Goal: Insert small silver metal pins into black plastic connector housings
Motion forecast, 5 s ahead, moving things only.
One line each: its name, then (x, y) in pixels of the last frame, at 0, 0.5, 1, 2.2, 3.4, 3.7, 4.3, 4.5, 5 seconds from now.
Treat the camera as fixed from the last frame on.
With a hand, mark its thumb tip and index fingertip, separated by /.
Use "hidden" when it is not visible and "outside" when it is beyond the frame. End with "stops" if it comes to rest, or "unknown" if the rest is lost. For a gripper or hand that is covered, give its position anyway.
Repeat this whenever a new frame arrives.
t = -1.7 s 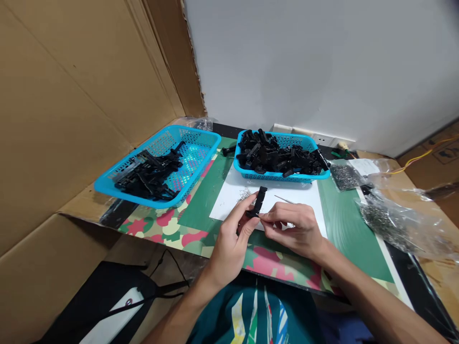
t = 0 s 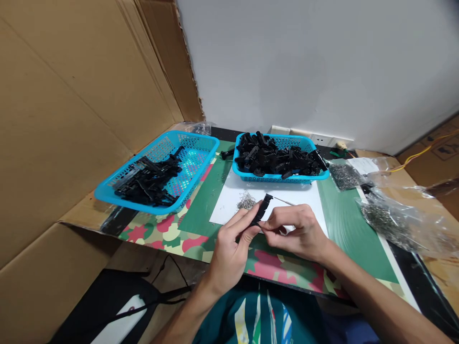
black plastic connector housing: (262, 210) (264, 210) (268, 214) (270, 219) (265, 226) (271, 218) (263, 225) (269, 213) (266, 211)
thin metal pick tool: (284, 202) (284, 202) (284, 202) (288, 198) (269, 206) (269, 214) (269, 229) (277, 228) (272, 251)
left hand: (260, 224)/(262, 202) (251, 216)/(262, 205) (262, 222)/(260, 218) (264, 226)/(266, 224) (267, 228)/(268, 226) (265, 226)/(269, 220) (263, 226)/(269, 222) (260, 226)/(267, 220) (256, 226)/(260, 224)
right hand: (265, 226)/(268, 238) (271, 218)/(261, 223) (274, 217)/(265, 223) (282, 202)/(279, 204) (268, 215)/(270, 220) (280, 206)/(275, 213) (273, 223)/(268, 228) (275, 219)/(270, 224) (271, 229)/(270, 243)

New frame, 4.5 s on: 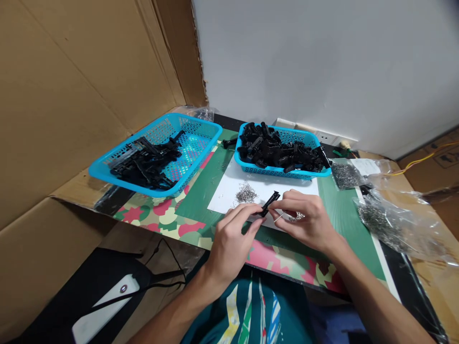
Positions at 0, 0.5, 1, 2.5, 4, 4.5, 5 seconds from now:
black plastic connector housing: (268, 204) (265, 202) (267, 203) (257, 219) (245, 116) hidden hidden
thin metal pick tool: (278, 218) (274, 240) (273, 223) (272, 200) (274, 201) stops
left hand: (257, 217)/(265, 211) (253, 217)/(259, 214) (256, 216)/(263, 211) (259, 217)/(266, 215) (255, 121)/(254, 117) (262, 129)/(261, 130) (168, 104)/(170, 106)
right hand: (273, 211)/(268, 215) (268, 220)/(267, 234) (268, 219)/(264, 217) (261, 207)/(266, 216) (287, 191)/(281, 195) (314, 199)/(308, 204) (302, 202)/(298, 206)

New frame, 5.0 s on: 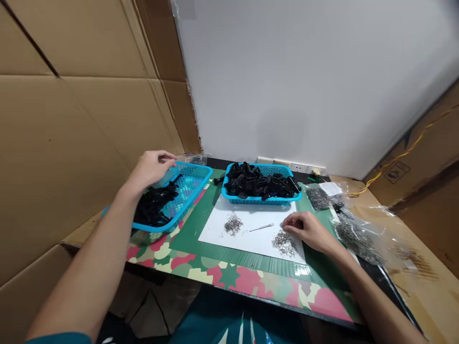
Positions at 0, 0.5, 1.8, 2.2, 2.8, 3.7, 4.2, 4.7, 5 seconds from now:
black plastic connector housing: hidden hidden (147, 185) (221, 219) (261, 229) (260, 229) (262, 242) stops
left hand: (177, 161)/(178, 161) (169, 196)/(164, 196) (154, 185)/(155, 178) (224, 216)/(223, 220) (266, 231)/(269, 237) (261, 232)/(266, 236) (268, 252)/(267, 237) stops
right hand: (285, 226)/(284, 231) (285, 222)/(287, 228) (283, 220)/(286, 222) (276, 221)/(279, 222) (268, 231)/(272, 231) (265, 234)/(268, 236) (271, 234)/(277, 242) stops

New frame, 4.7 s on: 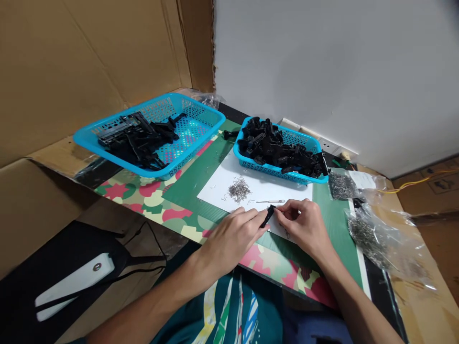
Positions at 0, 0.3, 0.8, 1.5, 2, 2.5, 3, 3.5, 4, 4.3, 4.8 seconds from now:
black plastic connector housing: (267, 217) (267, 217) (265, 215) (264, 215) (265, 213) (265, 214) (231, 187) (234, 186) (255, 199) (254, 200) (243, 191)
thin metal pick tool: (270, 202) (270, 202) (269, 202) (280, 194) (287, 195) (285, 198) (268, 188) (258, 190) stops
left hand: (266, 228)/(269, 217) (267, 227)/(269, 215) (265, 223)/(268, 212) (265, 223)/(268, 212) (263, 224)/(267, 218) (264, 223)/(268, 217) (238, 192)/(242, 189) (237, 193)/(243, 198) (253, 205)/(250, 220) (255, 206)/(252, 216) (248, 199)/(250, 205)
right hand: (276, 209)/(278, 219) (274, 208)/(276, 219) (282, 202)/(277, 203) (290, 197)/(279, 192) (275, 203)/(277, 207) (275, 206)/(274, 210) (276, 195)/(269, 190) (251, 201)/(247, 203) (251, 216)/(250, 211) (255, 214)/(254, 210) (252, 201)/(251, 204)

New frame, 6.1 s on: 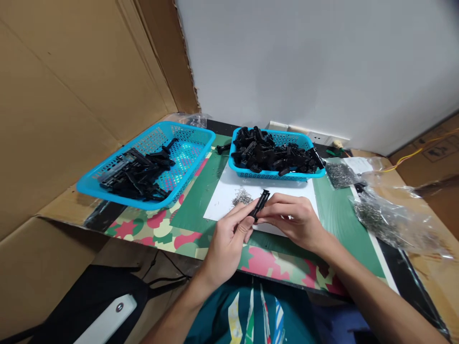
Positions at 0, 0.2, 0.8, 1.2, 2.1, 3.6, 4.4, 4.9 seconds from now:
black plastic connector housing: (260, 204) (260, 207) (260, 209) (266, 218) (263, 222) (261, 216) (235, 123) (236, 128)
thin metal pick tool: (262, 197) (262, 197) (262, 197) (267, 199) (268, 199) (286, 182) (269, 196) (272, 194)
left hand: (256, 214)/(263, 200) (253, 210)/(262, 203) (253, 217)/(250, 215) (258, 226)/(261, 224) (260, 226)/(262, 230) (259, 224)/(256, 222) (242, 125)/(239, 122) (238, 133)/(245, 130)
right hand: (261, 218)/(256, 221) (265, 215)/(255, 216) (271, 205)/(266, 201) (278, 199)/(278, 204) (263, 210)/(265, 213) (287, 191)/(279, 191) (281, 198)/(277, 202) (281, 198)/(279, 202)

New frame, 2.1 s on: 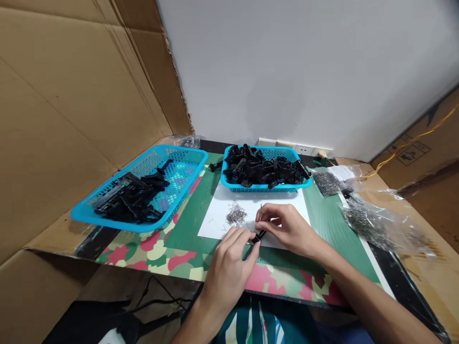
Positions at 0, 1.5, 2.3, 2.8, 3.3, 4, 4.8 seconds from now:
black plastic connector housing: (257, 236) (255, 230) (226, 145) (228, 148) (231, 139) hidden hidden
thin metal pick tool: (260, 212) (277, 195) (264, 209) (267, 207) (267, 207) (269, 207) (277, 215)
left hand: (254, 241)/(257, 244) (253, 238)/(250, 237) (232, 146)/(229, 143) (230, 152)/(236, 149) (232, 132)/(236, 131) (239, 136)/(236, 132) (186, 146)/(188, 146)
right hand: (256, 224)/(258, 227) (277, 204)/(270, 203) (274, 210)/(271, 215) (274, 210)/(273, 214) (273, 211)/(273, 214) (274, 210)/(275, 215) (296, 204)/(292, 209)

